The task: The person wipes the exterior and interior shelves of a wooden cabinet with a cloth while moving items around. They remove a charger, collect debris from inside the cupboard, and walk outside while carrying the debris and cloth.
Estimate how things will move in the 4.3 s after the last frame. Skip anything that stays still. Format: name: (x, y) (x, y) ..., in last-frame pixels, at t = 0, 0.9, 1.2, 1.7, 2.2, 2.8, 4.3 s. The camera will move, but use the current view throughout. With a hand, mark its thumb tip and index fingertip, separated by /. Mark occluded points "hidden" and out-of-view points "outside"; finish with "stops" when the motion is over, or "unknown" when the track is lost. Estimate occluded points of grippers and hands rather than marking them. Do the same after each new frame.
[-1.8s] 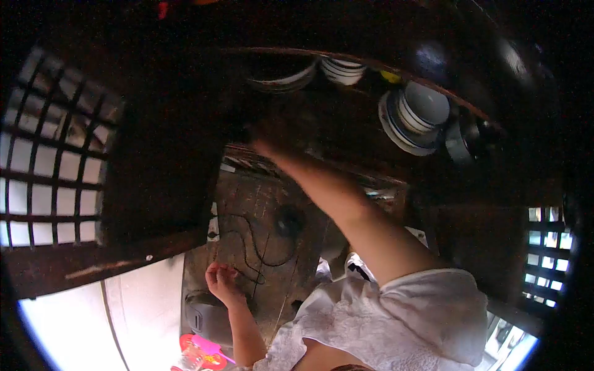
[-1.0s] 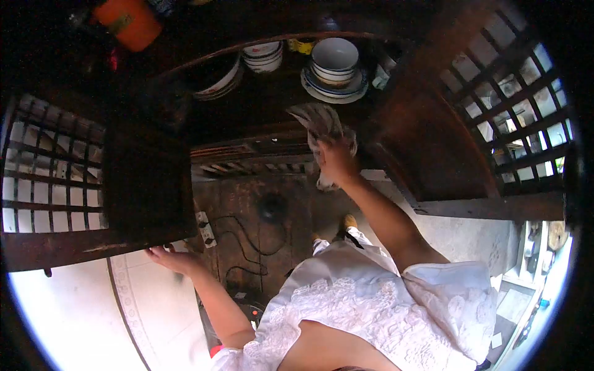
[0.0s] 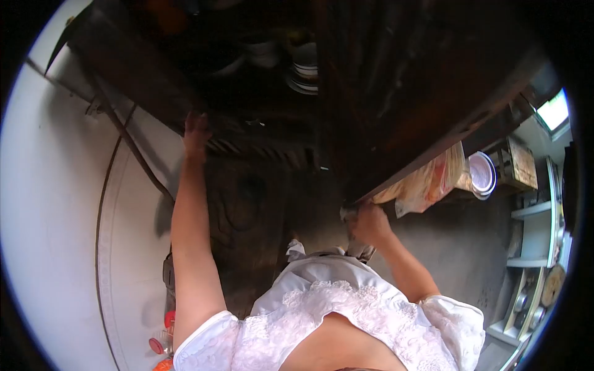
grey cleaning cloth: (351, 221) (299, 204) (301, 192) (229, 115) (262, 117) (171, 89) (230, 112)
wooden lattice cabinet door: (139, 74) (170, 82) stops
wooden lattice cabinet door: (408, 93) (262, 44) stops
left hand: (204, 116)/(195, 113) (243, 79)/(195, 82) (245, 96)/(212, 93) (239, 115)/(228, 123) (264, 116)/(261, 115) (195, 92)/(185, 93) (233, 108)/(226, 104)
right hand: (352, 221)/(360, 204) (287, 187)/(285, 166) (298, 177)/(303, 167) (310, 142)/(308, 134) (330, 158)/(327, 153) (315, 156)/(312, 153) (340, 176)/(337, 172)

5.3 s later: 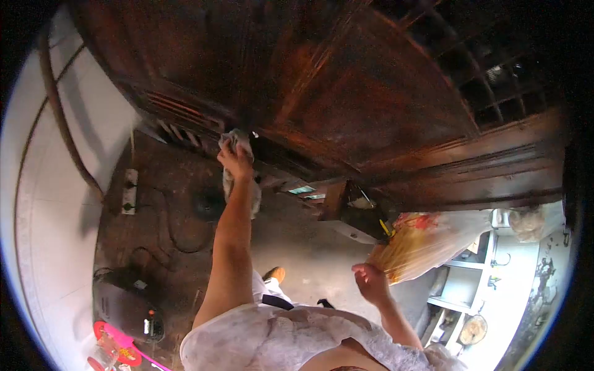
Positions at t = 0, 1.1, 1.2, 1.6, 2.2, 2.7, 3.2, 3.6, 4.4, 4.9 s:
grey cleaning cloth: (239, 162) (233, 153) (235, 152) (236, 152) (232, 153) (281, 161) (231, 144) (286, 167) (297, 171) (297, 171)
stainless steel mug: hidden hidden hidden hidden (272, 238) (303, 253) (306, 259) (316, 263) (353, 264) (316, 274)
left hand: (238, 145)/(230, 143) (246, 146)/(239, 137) (246, 146)/(239, 138) (244, 147)/(238, 138) (253, 126)/(241, 121) (310, 171)/(312, 165) (263, 135)/(259, 130) (317, 166)/(319, 167) (337, 235)/(337, 213) (317, 284)/(308, 243)
right hand: (358, 274)/(357, 269) (258, 144)/(266, 134) (257, 137)/(266, 133) (249, 111)/(256, 107) (287, 248)/(290, 240) (317, 262)/(319, 257) (320, 270)/(322, 264) (329, 276)/(333, 271) (361, 262)/(365, 266) (380, 227)/(386, 225)

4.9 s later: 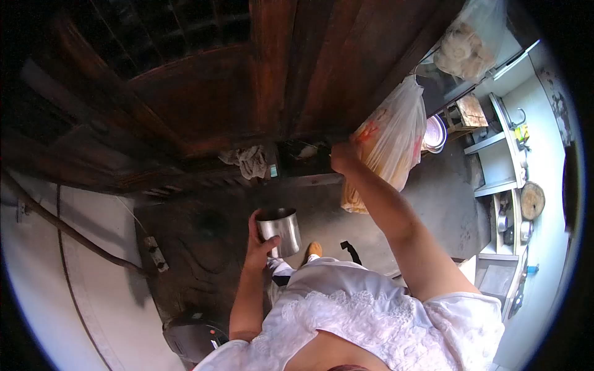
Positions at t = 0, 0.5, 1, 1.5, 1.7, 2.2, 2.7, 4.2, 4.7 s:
grey cleaning cloth: (248, 160) (248, 160) (248, 160) (248, 160) (248, 160) (248, 160) (248, 160) (237, 167) (287, 174)
stainless steel mug: (278, 232) (264, 243) (257, 245) (251, 249) (244, 247) (251, 244) (248, 250) (205, 271) (201, 253)
small wooden drawer: (308, 160) (308, 160) (308, 160) (313, 160) (312, 158) (313, 157) (309, 158) (312, 148) (312, 148)
yellow-handled tool: (333, 155) (329, 153) (314, 150) (299, 147) (299, 147) (299, 147) (299, 147) hidden hidden
left hand: (278, 240)/(261, 211) (267, 252)/(248, 222) (260, 253)/(238, 224) (253, 255)/(229, 227) (245, 254)/(221, 231) (252, 250)/(227, 226) (248, 253)/(222, 232) (206, 275)/(189, 269) (202, 257)/(180, 248)
right hand: (335, 161)/(340, 155) (330, 158)/(337, 148) (329, 150)/(340, 141) (311, 179)/(311, 177) (312, 173)/(312, 171) (319, 154)/(317, 162) (317, 166)/(313, 166) (220, 167)/(217, 166) (299, 164)/(306, 149)

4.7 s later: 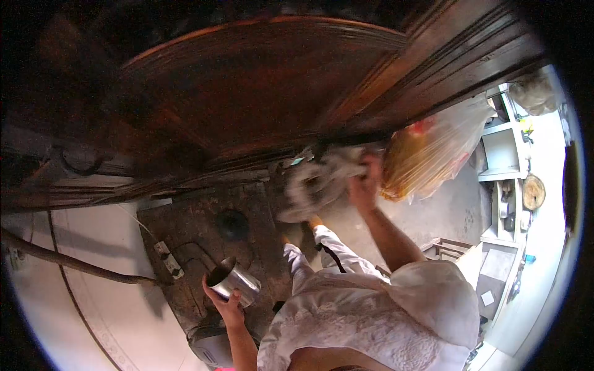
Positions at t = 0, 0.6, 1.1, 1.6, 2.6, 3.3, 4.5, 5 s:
grey cleaning cloth: (323, 181) (336, 161) (331, 151) (205, 179) (267, 179) (281, 187) (183, 183) (206, 177)
stainless steel mug: (234, 282) (278, 239) (257, 239) (237, 252) (209, 236) (234, 155) (224, 161) hidden
left hand: (238, 290)/(205, 275) (277, 247)/(238, 231) (264, 245)/(228, 239) (246, 257)/(220, 257) (231, 235)/(201, 238) (250, 153)/(214, 147) (185, 177)/(172, 177) (207, 162)/(200, 160)
right hand: (342, 174)/(350, 156) (319, 174)/(308, 163) (316, 158)/(312, 156) (220, 176)/(208, 179) (278, 187)/(275, 186) (302, 194)/(297, 192) (282, 190)/(276, 190) (278, 199)/(279, 195)

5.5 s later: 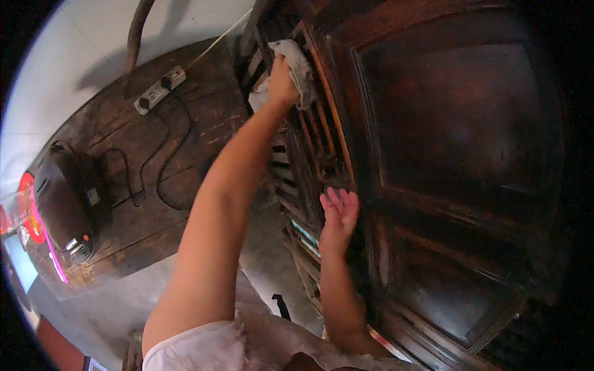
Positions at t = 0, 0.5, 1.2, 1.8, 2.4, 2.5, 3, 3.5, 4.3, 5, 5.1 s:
grey cleaning cloth: (290, 74) (282, 69) (279, 78) (279, 135) (280, 60) (290, 91) (296, 173) (261, 185) (187, 147) (132, 190) (130, 193)
slatted wooden sliding door: (320, 121) (322, 115) (324, 129) (311, 73) (313, 81) (310, 73) (309, 102) (318, 168) stops
left hand: (299, 77)/(288, 61) (284, 78)/(290, 55) (313, 82)/(316, 72) (305, 164)/(305, 141) (296, 68)/(306, 66) (312, 105)/(312, 96) (317, 204)/(325, 197) (253, 180)/(267, 178) (192, 145)/(189, 135) (124, 178)/(138, 169) (126, 181)/(139, 173)
right hand: (331, 199)/(347, 188) (327, 194)/(330, 191) (326, 206)/(330, 196) (332, 151)/(328, 156) (324, 145)/(324, 151) (325, 144)/(324, 150) (312, 159)/(320, 149) (267, 187)/(278, 171) (212, 141)/(214, 134) (326, 46)/(338, 46) (345, 58)/(354, 61)

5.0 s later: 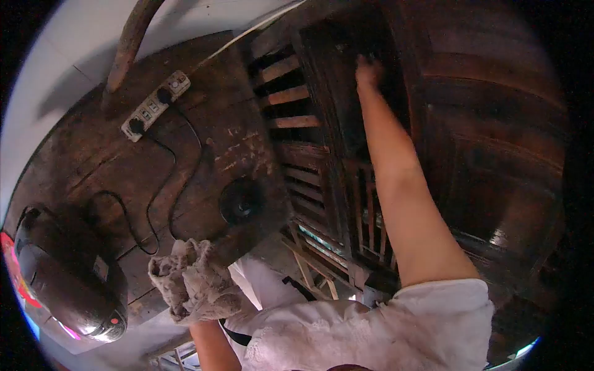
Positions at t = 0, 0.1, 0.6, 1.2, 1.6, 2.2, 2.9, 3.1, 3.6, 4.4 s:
grey cleaning cloth: (193, 281) (187, 282) (178, 265) (377, 71) (381, 59) (385, 49) (376, 52) (375, 53) (371, 57) (359, 54)
left hand: (173, 268)/(184, 248) (176, 269)/(184, 249) (202, 271)/(167, 247) (188, 198)/(176, 181) (166, 212)/(156, 202) (173, 203)/(157, 192) (174, 207)/(160, 194) (173, 208)/(160, 194) (173, 207)/(157, 195) (170, 204)/(159, 195)
right hand: (354, 60)/(364, 60) (375, 77)/(380, 80) (258, 187)/(243, 150) (398, 82)/(393, 84) (396, 70)/(405, 75) (387, 48)/(396, 49) (384, 50)/(391, 48) (381, 39)/(388, 36) (385, 52)/(391, 50) (371, 44)/(373, 37)

